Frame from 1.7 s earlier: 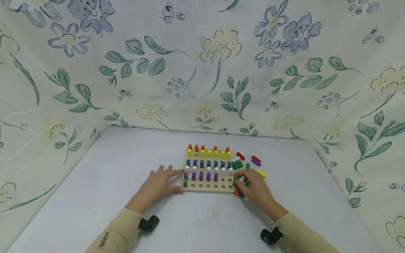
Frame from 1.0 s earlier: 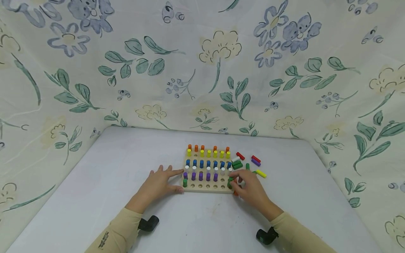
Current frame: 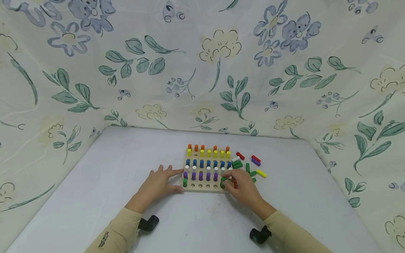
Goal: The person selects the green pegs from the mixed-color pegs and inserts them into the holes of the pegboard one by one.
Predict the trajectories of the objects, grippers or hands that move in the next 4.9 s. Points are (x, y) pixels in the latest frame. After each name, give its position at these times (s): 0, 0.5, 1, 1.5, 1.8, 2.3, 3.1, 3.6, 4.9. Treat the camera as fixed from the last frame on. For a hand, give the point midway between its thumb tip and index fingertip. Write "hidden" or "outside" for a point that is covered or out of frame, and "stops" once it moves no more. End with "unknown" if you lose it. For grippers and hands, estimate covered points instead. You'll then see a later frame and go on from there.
green wooden peg: (223, 182) (218, 182) (214, 183) (209, 184) (206, 183) (203, 183) (196, 184) stops
right hand: (212, 178) (208, 179) (203, 179) (198, 180) (196, 180) (192, 179) (184, 180) (183, 180) (187, 180)

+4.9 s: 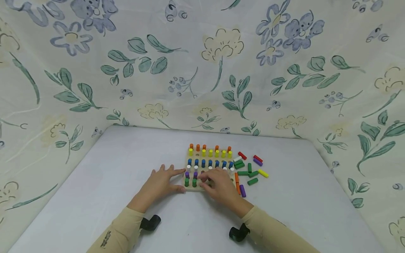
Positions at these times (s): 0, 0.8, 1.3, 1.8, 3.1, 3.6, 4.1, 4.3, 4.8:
right hand: (189, 180) (195, 179) (200, 179) (203, 179) (212, 178) (215, 177) (220, 178) (222, 178) (228, 178)

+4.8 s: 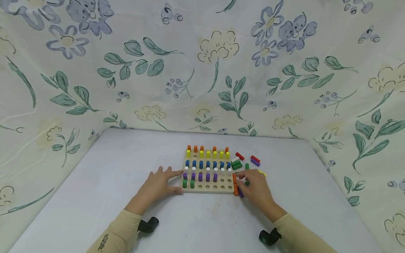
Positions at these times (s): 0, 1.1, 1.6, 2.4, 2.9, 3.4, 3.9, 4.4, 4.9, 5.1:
right hand: (226, 178) (236, 178) (237, 178) (238, 175) (241, 172) (242, 172) (241, 174) (237, 177) stops

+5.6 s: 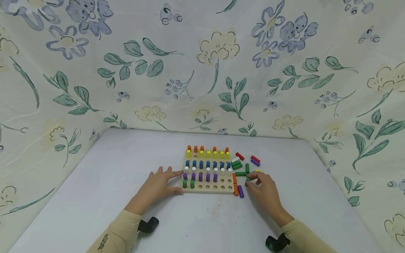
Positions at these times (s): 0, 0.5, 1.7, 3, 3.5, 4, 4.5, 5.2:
green wooden peg: (247, 181) (247, 181) (240, 181) (232, 184) (229, 183) (226, 184) (223, 184) (219, 185)
right hand: (236, 179) (235, 179) (228, 179) (221, 179) (219, 179) (215, 180) (212, 180) (208, 181)

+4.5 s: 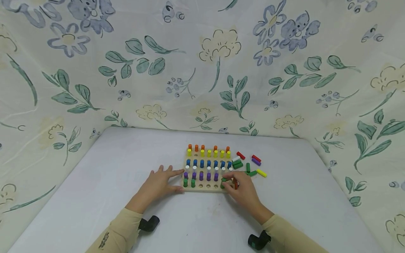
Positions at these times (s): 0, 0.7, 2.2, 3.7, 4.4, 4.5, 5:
green wooden peg: (223, 183) (219, 183) (211, 184) (202, 184) stops
right hand: (213, 179) (209, 180) (200, 181) (192, 181) stops

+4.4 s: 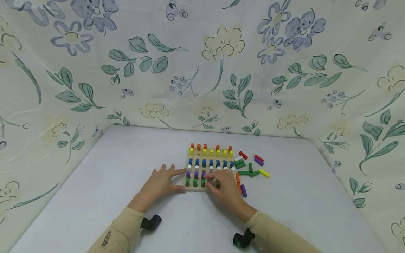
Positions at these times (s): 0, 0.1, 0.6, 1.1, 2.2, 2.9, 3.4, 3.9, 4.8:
right hand: (195, 180) (195, 180) (197, 180) (200, 180) (206, 179) (211, 178) (215, 177) (217, 177) (223, 174)

